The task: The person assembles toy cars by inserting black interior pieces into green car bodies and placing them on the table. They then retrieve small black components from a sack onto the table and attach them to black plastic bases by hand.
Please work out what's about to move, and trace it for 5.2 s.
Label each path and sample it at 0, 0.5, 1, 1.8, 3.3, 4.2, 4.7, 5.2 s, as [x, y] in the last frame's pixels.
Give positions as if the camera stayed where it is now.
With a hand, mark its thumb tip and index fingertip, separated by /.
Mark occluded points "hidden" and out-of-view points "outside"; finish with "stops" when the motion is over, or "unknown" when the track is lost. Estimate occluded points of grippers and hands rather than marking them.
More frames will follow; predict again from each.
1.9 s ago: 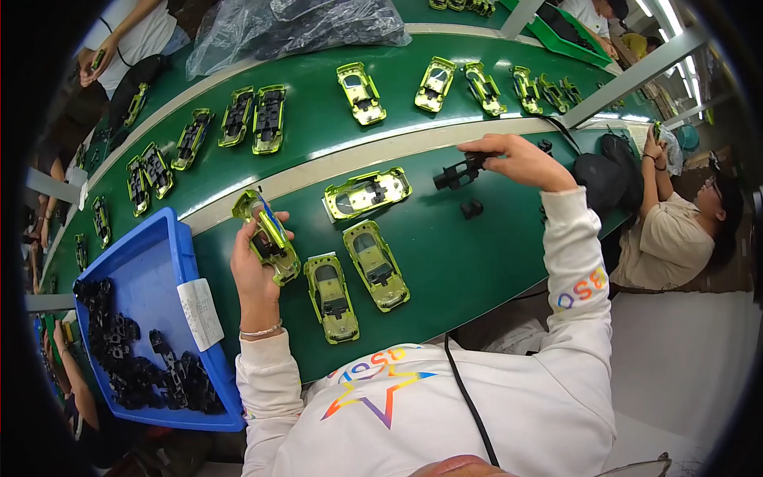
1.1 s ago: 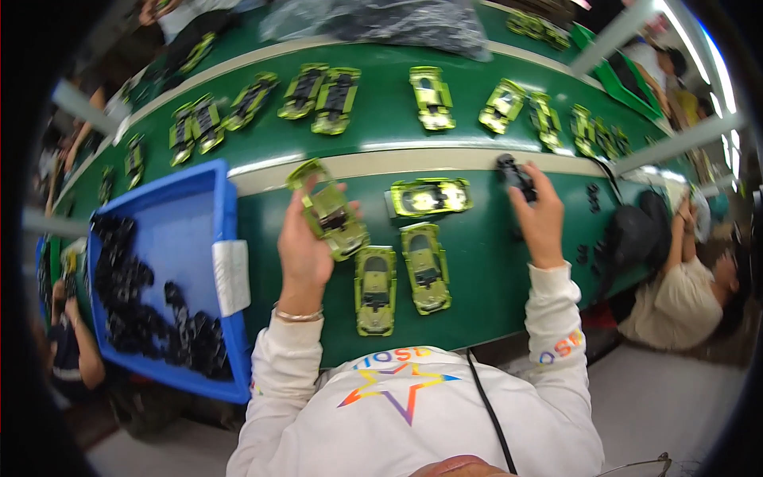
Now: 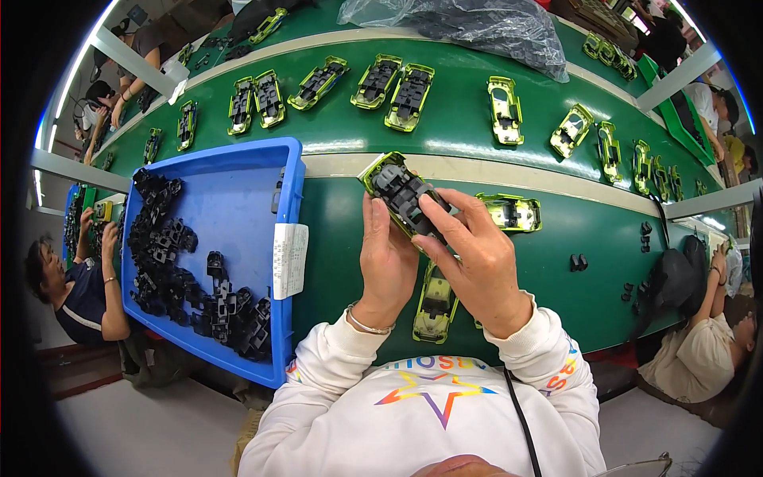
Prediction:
green toy car body: [408, 200] [403, 201] [406, 201] [388, 202] [418, 201] [424, 215] [422, 214] [432, 213]
black car interior piece: [408, 198] [403, 198] [407, 198] [395, 192] [414, 193] [423, 199] [421, 198] [432, 199]
small black plastic part: [578, 262] [578, 262] [578, 262] [578, 262] [427, 211] [426, 212] [429, 214] [441, 220]
left hand: [365, 204]/[399, 179] [363, 202]/[396, 174] [367, 201]/[399, 180] [404, 208]/[400, 191] [434, 226]/[399, 166] [424, 219]/[412, 180] [419, 209]/[418, 183] [428, 225]/[428, 181]
right hand: [422, 242]/[427, 201] [421, 240]/[426, 201] [422, 238]/[426, 202] [434, 246]/[422, 202] [446, 211]/[442, 197] [438, 211]/[442, 182] [437, 219]/[444, 180] [457, 224]/[461, 187]

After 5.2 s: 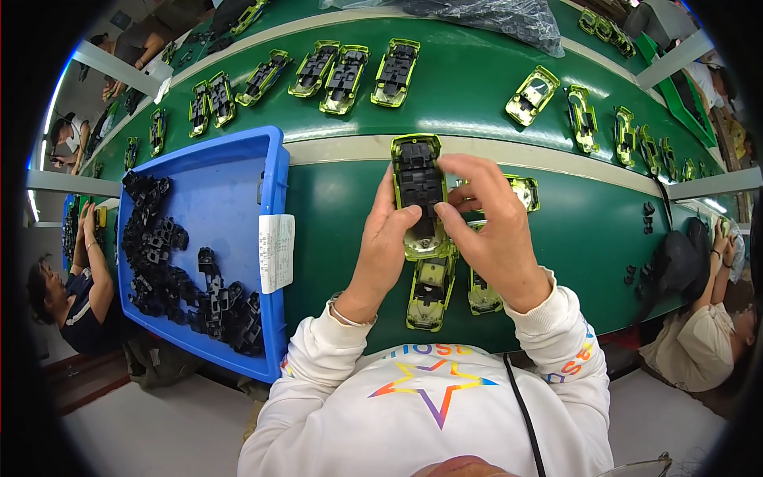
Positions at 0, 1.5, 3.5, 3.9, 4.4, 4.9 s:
green toy car body: [421, 196] [425, 190] [394, 64] stops
green toy car body: [532, 95] [532, 95] [442, 93] [343, 209] [331, 220] [331, 220]
black car interior piece: [418, 181] [422, 175] [395, 64] stops
small black plastic part: [423, 205] [439, 193] hidden hidden hidden hidden
bunch of black car interior pieces: hidden hidden hidden [219, 306] [219, 306] [213, 284]
left hand: [412, 210]/[411, 163] [425, 189]/[426, 162] [455, 120]/[418, 88] [366, 229]/[319, 193] [360, 380]/[348, 330] [232, 320]/[186, 288]
right hand: [442, 208]/[444, 169] [449, 198]/[455, 164] [621, 265]/[637, 257] [598, 230]/[612, 210] [251, 292]/[201, 274] [239, 292]/[208, 268]

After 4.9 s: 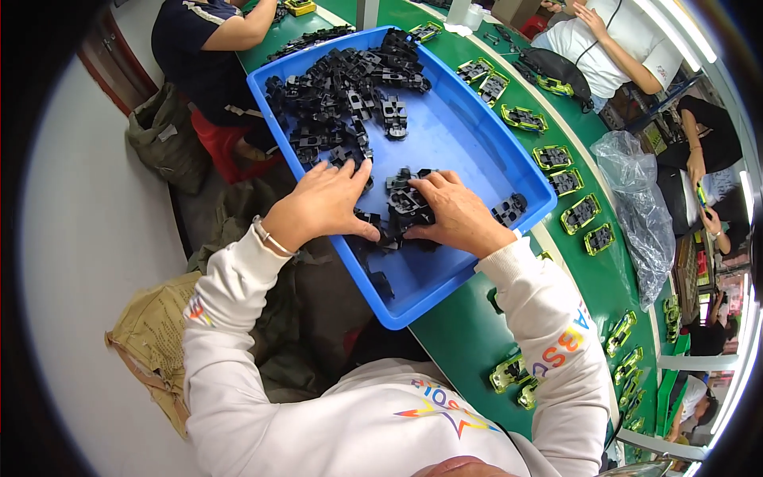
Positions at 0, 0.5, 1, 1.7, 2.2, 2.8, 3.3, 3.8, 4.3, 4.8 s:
green toy car body: [639, 375] [639, 375] [639, 375] [610, 348] [610, 337] [615, 364] [627, 340] [630, 345] [635, 343] [637, 340]
bunch of black car interior pieces: [408, 200] [456, 198] [600, 360] [592, 400] stops
black car interior piece: hidden hidden hidden hidden [555, 411] [585, 379] [595, 332] [596, 335] [592, 329] [585, 320]
left hand: [371, 236]/[364, 160] [403, 223]/[415, 183] [530, 335]/[549, 307] [573, 294]/[578, 282] [576, 262]/[578, 275] [590, 329]/[588, 328] [590, 307]/[595, 306] [584, 306]/[595, 315] [585, 299]/[595, 298] [580, 293]/[588, 289]
right hand: [410, 232]/[412, 183] [449, 218]/[454, 196] [571, 366]/[591, 337] [570, 413]/[585, 405] [547, 422]/[575, 414] [600, 379]/[595, 379] [580, 340]/[605, 323] [576, 356]/[597, 342] [578, 357]/[605, 340] [571, 353]/[595, 336]

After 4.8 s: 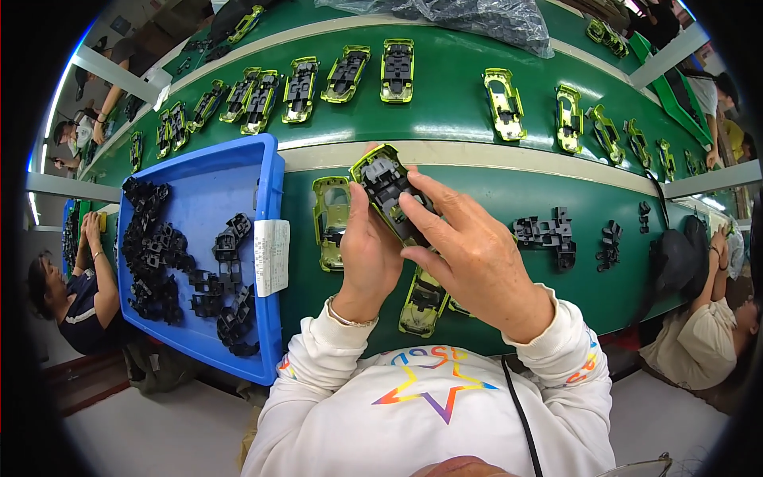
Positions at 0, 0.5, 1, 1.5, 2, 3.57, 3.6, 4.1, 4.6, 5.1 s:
green toy car body: [395, 199] [401, 203] [404, 209] [406, 212] [398, 207] [389, 204] [389, 203] [393, 213] [391, 192] [427, 196]
black car interior piece: [395, 194] [399, 196] [401, 198] [403, 200] [400, 204] [387, 192] [387, 192] [389, 200] [373, 183] [408, 184]
left hand: [349, 185]/[379, 151] [352, 185]/[386, 152] [355, 186]/[395, 159] [359, 185]/[397, 160] [354, 188]/[381, 152] [375, 208]/[377, 154] [383, 212]/[378, 154] [395, 221]/[387, 172] [372, 170]/[381, 150] [415, 177]/[412, 155]
right hand: [417, 248]/[414, 205] [424, 244]/[423, 198] [433, 246]/[429, 204] [435, 248]/[426, 204] [426, 260]/[424, 216] [429, 256]/[419, 212] [431, 256]/[419, 212] [418, 254]/[404, 206] [587, 231]/[591, 204] [536, 239]/[534, 215]

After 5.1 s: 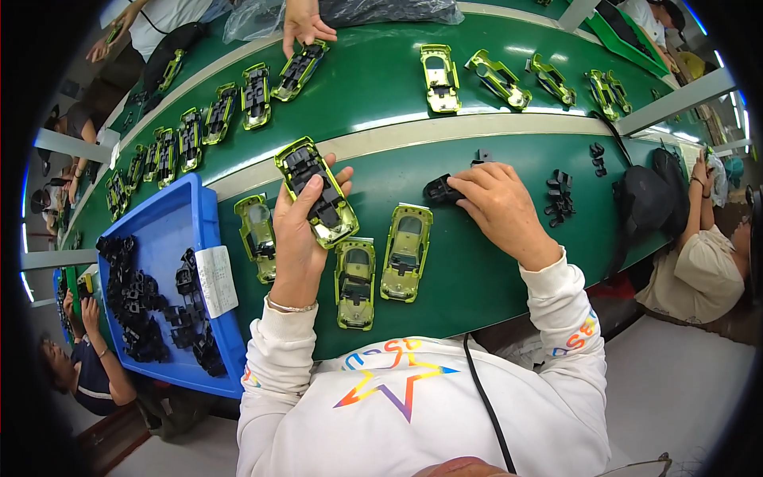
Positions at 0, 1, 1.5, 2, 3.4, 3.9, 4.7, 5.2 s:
green toy car body: [316, 192] [321, 193] [321, 184] [314, 189] [327, 195] [344, 194] [357, 196] [360, 176]
black car interior piece: [314, 186] [319, 188] [318, 179] [312, 183] [323, 187] [340, 185] [353, 185] [356, 166]
small black plastic part: hidden [516, 194] [495, 162] [318, 207] [330, 210] [341, 201] [352, 200] [357, 179]
left hand: [315, 177]/[314, 158] [298, 177]/[312, 159] [275, 174]/[303, 148] [278, 195]/[291, 155] [315, 220]/[286, 147] [328, 215]/[325, 148] [346, 208]/[322, 155] [349, 180]/[340, 141]
right hand: [464, 205]/[453, 182] [529, 205]/[529, 193] [506, 173]/[506, 141] [328, 196]/[336, 178] [332, 200]/[342, 185] [364, 201]/[363, 193] [364, 198]/[368, 181] [368, 181]/[368, 149]

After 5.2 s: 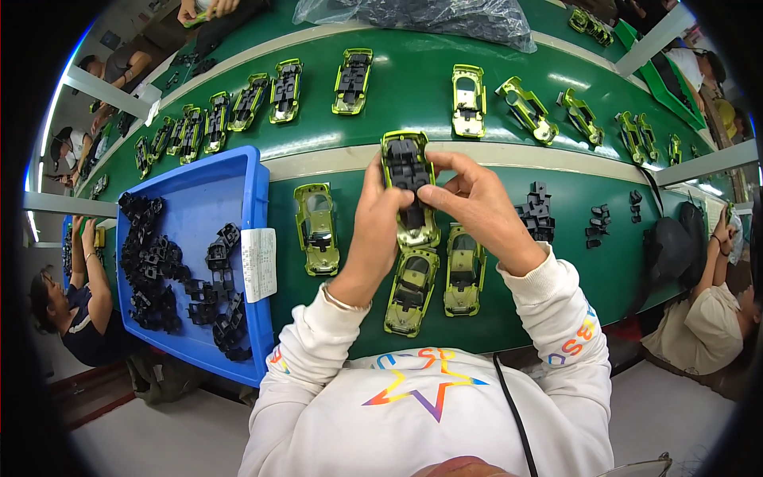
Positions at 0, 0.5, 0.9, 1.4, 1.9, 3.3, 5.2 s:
green toy car body: [410, 190] [386, 84] [381, 80] stops
green toy car body: [316, 228] [316, 228] [316, 228] [339, 219] [372, 185] [371, 198] [357, 188]
black car interior piece: [408, 179] [386, 79] stops
black car interior piece: [498, 218] [498, 218] [498, 218] [543, 183] [411, 205] [368, 195] [360, 184]
left hand: [404, 194]/[399, 153] [387, 77]/[367, 53] [346, 150]/[304, 121] [363, 222]/[312, 185] [331, 174]/[361, 156] [320, 197]/[351, 167] [364, 188]/[360, 156]
right hand: [423, 200]/[425, 167] [571, 230]/[566, 217] [534, 241]/[538, 213] [544, 199]/[549, 183] [427, 209]/[416, 183] [375, 235]/[377, 195] [573, 247]/[579, 237]

